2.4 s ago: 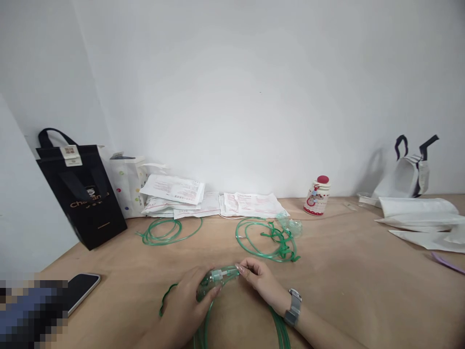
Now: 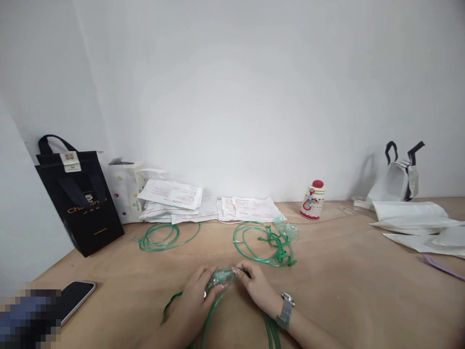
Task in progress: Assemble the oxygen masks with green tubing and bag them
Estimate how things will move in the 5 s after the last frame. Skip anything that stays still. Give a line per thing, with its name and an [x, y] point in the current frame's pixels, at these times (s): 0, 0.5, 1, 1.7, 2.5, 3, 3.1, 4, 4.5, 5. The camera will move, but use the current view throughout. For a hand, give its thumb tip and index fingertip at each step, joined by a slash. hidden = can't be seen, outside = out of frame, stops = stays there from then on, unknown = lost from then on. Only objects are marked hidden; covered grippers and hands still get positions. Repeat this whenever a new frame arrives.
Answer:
oxygen mask with green tubing attached: [220, 280] [240, 247] [259, 216] [226, 255] [224, 262] [215, 286] [213, 294] [215, 296] [225, 284] [230, 275]
left hand: [218, 284]/[221, 268] [215, 281]/[202, 293] [224, 285]/[233, 287] [200, 260]/[200, 263] [199, 260]/[205, 267] [199, 263]/[208, 276] [202, 263]/[209, 289] unknown

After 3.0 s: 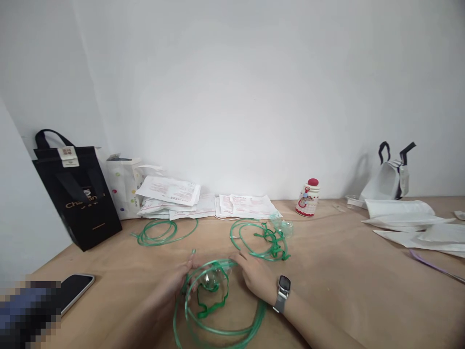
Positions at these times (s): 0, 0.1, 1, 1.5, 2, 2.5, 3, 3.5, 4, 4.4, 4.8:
oxygen mask with green tubing attached: [211, 278] [210, 286] [212, 288] [222, 277] [227, 269] [225, 265] [231, 253] [239, 247] [256, 235] [256, 236] [252, 235]
white pouch with red print: [246, 206] [246, 206] [246, 206] [246, 206] [248, 207] [213, 199] [204, 236] [190, 229] [189, 252] [175, 257] [175, 251]
left hand: [196, 257]/[206, 269] [199, 257]/[206, 281] unknown
right hand: [248, 268]/[229, 259] [245, 269]/[227, 260] [230, 277]/[216, 258] [241, 264]/[233, 259] [233, 270]/[233, 265] [242, 260]/[235, 254] [243, 256]/[236, 259] [245, 250]/[244, 253] [257, 234]/[261, 243] [256, 238]/[260, 245] [254, 240]/[259, 248]

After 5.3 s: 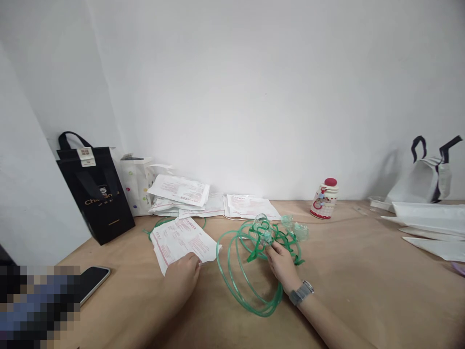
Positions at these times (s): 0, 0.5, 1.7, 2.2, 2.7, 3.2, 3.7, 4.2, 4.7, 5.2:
oxygen mask with green tubing attached: [260, 238] [258, 240] [254, 240] [231, 261] [231, 266] [231, 287] [237, 289] [248, 294] [250, 316] [238, 299]
white pouch with red print: [183, 244] [194, 250] [173, 273] [173, 270] [175, 268] [175, 278] [190, 263] [179, 289] [180, 293] [175, 290]
left hand: [196, 266]/[200, 270] [209, 264]/[197, 269] [219, 268]/[214, 285] [216, 259]/[222, 267] [227, 269]/[227, 284] [227, 272]/[226, 292] [224, 272]/[224, 285] [231, 275]/[232, 290] [236, 284]/[236, 301] [226, 269]/[231, 278]
right hand: [265, 243]/[267, 251] [265, 244]/[267, 251] [268, 245]/[264, 247] [250, 264]/[241, 257] [246, 266]/[241, 267] [240, 276]/[227, 275] [241, 260]/[245, 276] [238, 256]/[237, 261] [229, 268]/[229, 277] [230, 267]/[233, 281]

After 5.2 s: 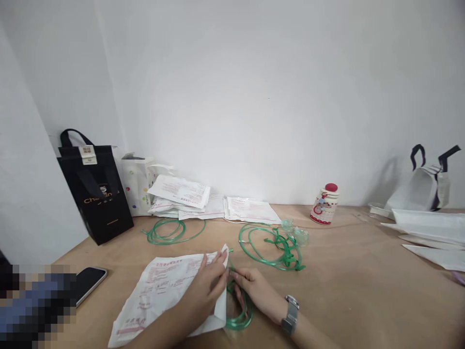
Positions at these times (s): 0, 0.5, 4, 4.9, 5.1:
oxygen mask with green tubing attached: [238, 305] [252, 315] hidden hidden hidden
white pouch with red print: [174, 295] [191, 298] [230, 263] stops
left hand: [226, 274]/[231, 283] [237, 294]/[238, 288] [205, 255]/[206, 241] stops
right hand: [231, 271]/[232, 286] [232, 278]/[227, 280] [256, 255]/[247, 249] [258, 263]/[245, 266] [256, 269]/[245, 259]

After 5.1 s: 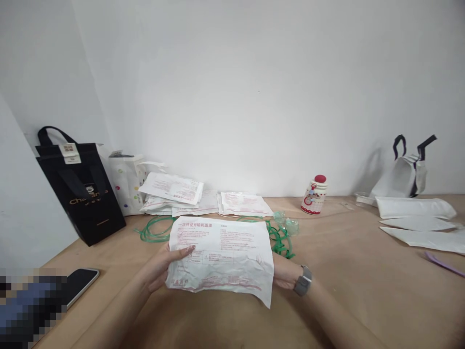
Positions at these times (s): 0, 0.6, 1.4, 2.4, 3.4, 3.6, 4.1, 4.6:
white pouch with red print: [221, 257] [224, 257] [217, 250] [239, 216] [168, 178] stops
coil of green tubing: hidden hidden hidden [252, 237] [252, 237] [252, 237] [252, 237] [231, 253]
left hand: [194, 247]/[197, 233] [195, 247]/[198, 234] [193, 248]/[174, 215] [202, 258]/[209, 251] unknown
right hand: [246, 259]/[236, 251] [251, 246]/[240, 251] [252, 255]/[236, 247] [260, 208]/[258, 204] [194, 169]/[204, 164] [206, 182]/[210, 172] [246, 247]/[245, 239] [290, 228]/[286, 227]

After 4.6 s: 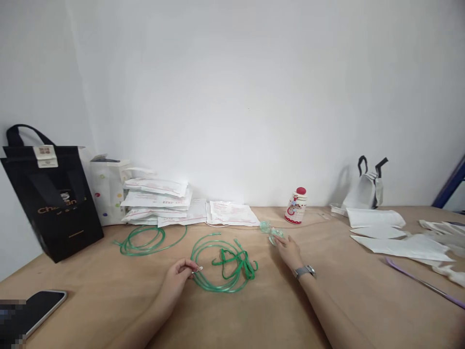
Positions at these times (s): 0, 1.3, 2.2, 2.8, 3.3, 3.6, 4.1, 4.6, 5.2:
clear oxygen mask: [278, 236] [231, 295] [225, 296] [214, 271] [215, 276] [215, 282] [216, 283] [216, 284] [217, 289]
small metal nose clip: hidden hidden [271, 248] [239, 251] [218, 269] [217, 269] [216, 275] [217, 273] [219, 279]
left hand: [194, 268]/[197, 269] [228, 330]/[230, 281] [221, 320]/[227, 289] [215, 287]/[210, 271] [218, 286]/[208, 280] [220, 287]/[215, 275] [221, 294]/[213, 283] [221, 292]/[216, 282] [223, 296]/[220, 283]
right hand: [275, 237]/[271, 236] [263, 243]/[263, 245] [270, 243]/[269, 241] [240, 250]/[241, 257] [225, 268]/[226, 271] [223, 270]/[230, 277] stops

